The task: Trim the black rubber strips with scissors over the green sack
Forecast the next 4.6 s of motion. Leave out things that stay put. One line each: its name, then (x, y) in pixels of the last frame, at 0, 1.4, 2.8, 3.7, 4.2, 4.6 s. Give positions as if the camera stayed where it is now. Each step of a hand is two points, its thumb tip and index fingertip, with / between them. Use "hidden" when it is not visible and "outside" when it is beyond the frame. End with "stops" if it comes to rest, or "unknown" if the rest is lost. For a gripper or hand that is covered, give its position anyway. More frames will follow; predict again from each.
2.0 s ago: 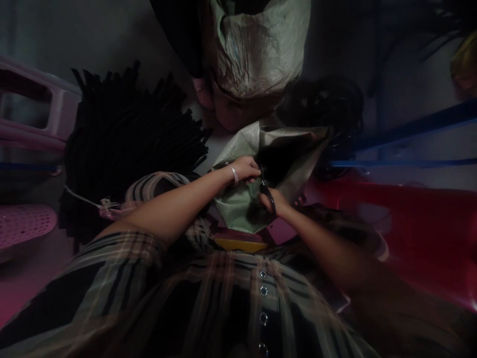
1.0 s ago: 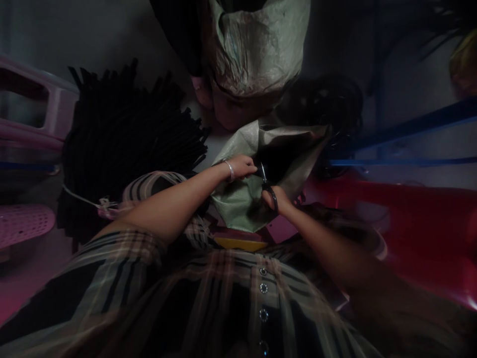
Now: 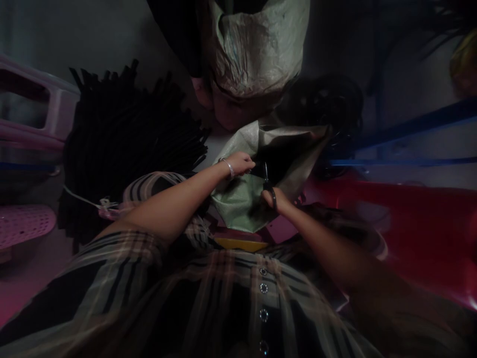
black-handled scissors: (268, 186) (264, 186) (262, 183) (302, 171) (299, 170) (297, 169)
long black rubber strip: (255, 163) (260, 166) (259, 168) (246, 125) (253, 145) (272, 172)
left hand: (255, 167)/(254, 169) (261, 169)/(260, 170) (257, 174)/(259, 174) (205, 105)/(206, 98) (231, 140)/(229, 136) (273, 173)/(260, 180)
right hand: (264, 193)/(263, 200) (258, 194)/(256, 201) (257, 191)/(257, 196) (295, 158)/(295, 167) (289, 163)/(290, 170) (284, 162)/(284, 170)

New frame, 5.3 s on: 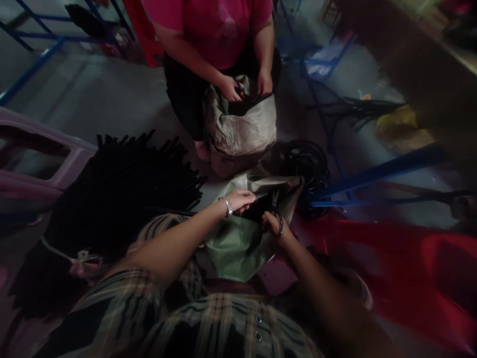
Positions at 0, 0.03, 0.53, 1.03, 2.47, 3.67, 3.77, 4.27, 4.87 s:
black-handled scissors: (274, 213) (274, 213) (267, 218) (265, 221) (262, 226) (261, 229) (261, 228) (259, 229) (262, 226)
long black rubber strip: (257, 198) (257, 198) (256, 199) (257, 204) (252, 205) (253, 210) (252, 210) stops
left hand: (258, 199)/(254, 203) (258, 199)/(254, 202) (256, 203)/(257, 203) (256, 208)/(258, 207) (252, 209)/(253, 208) (254, 214)/(254, 213) (253, 214)/(253, 214) (250, 215)/(251, 216) (250, 213)/(250, 212)
right hand: (266, 212)/(263, 219) (265, 213)/(262, 220) (259, 221)/(258, 228) (258, 228)/(258, 234) (254, 231)/(253, 239) (256, 235)/(255, 243) (256, 234)/(255, 243) (255, 235)/(255, 244) (256, 231)/(255, 238)

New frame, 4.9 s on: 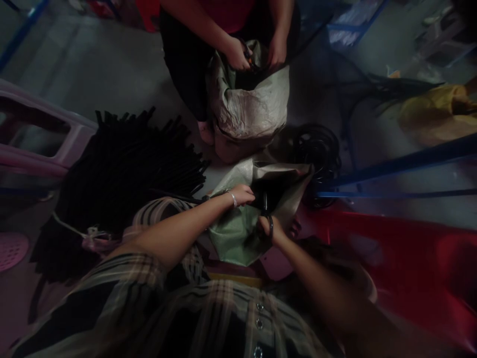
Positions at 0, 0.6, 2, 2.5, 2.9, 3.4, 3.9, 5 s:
black-handled scissors: (266, 214) (265, 208) (281, 154) (274, 158) (273, 158) (272, 158) (286, 156) (262, 183)
long black rubber strip: (253, 196) (256, 193) (263, 189) (266, 186) (264, 187) (263, 186) (263, 180) (259, 176)
left hand: (254, 200)/(255, 199) (256, 199)/(256, 199) (266, 191)/(268, 193) (268, 188)/(270, 190) (266, 188)/(268, 191) (266, 186)/(266, 190) (267, 182)/(265, 186) (263, 179)/(263, 181)
right hand: (260, 219)/(258, 226) (257, 211)/(260, 219) (283, 159)/(288, 155) (277, 163)/(281, 160) unknown

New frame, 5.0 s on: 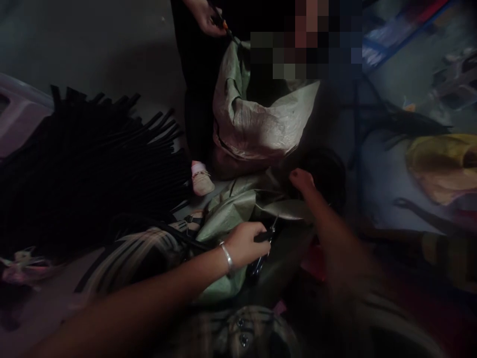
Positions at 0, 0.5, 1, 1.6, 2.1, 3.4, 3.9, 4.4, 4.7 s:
black-handled scissors: (265, 249) (268, 222) (267, 220) (266, 227) (265, 223) (243, 239) (255, 237) (263, 255) (271, 271)
long black rubber strip: (262, 237) (260, 230) (259, 228) (258, 235) (256, 232) (242, 231) (248, 236) (256, 252) (263, 270)
green woven sack: (250, 242) (246, 238) (249, 233) (251, 228) (250, 227) (251, 248) (254, 251) (253, 250) (253, 265)
left hand: (268, 245)/(267, 243) (265, 233)/(267, 236) (264, 231)/(266, 231) (263, 240)/(264, 238) (261, 235)/(265, 233) (249, 246)/(246, 238) (258, 253)/(255, 243) (268, 269)/(263, 259) (279, 284)/(270, 276)
right hand: (292, 176)/(291, 175) (279, 181)/(279, 178) (277, 178)/(275, 179) (263, 196)/(259, 196) (255, 197)/(256, 197) (265, 222)/(262, 224) (278, 177)/(279, 178) (285, 207)/(285, 206) (263, 279)/(267, 264)

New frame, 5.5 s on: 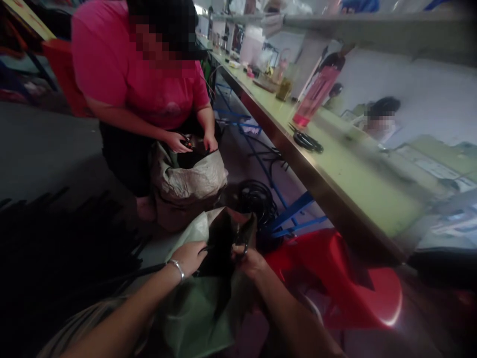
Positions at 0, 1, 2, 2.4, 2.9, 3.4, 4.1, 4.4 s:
black-handled scissors: (238, 246) (231, 262) (223, 271) (225, 271) (227, 267) (223, 270) stops
left hand: (207, 250)/(205, 256) (211, 244)/(209, 249) (216, 258)/(215, 260) (210, 259)/(207, 262) (213, 250)/(211, 254) (216, 254)/(215, 257) (214, 256)/(214, 258) (212, 256)/(213, 258)
right hand: (235, 248)/(236, 247) (228, 261)/(222, 266) (218, 284)/(221, 290) (218, 283)/(223, 287) (220, 282)/(219, 286) (219, 285)/(217, 285) (220, 287)/(221, 292) (219, 289)/(221, 292)

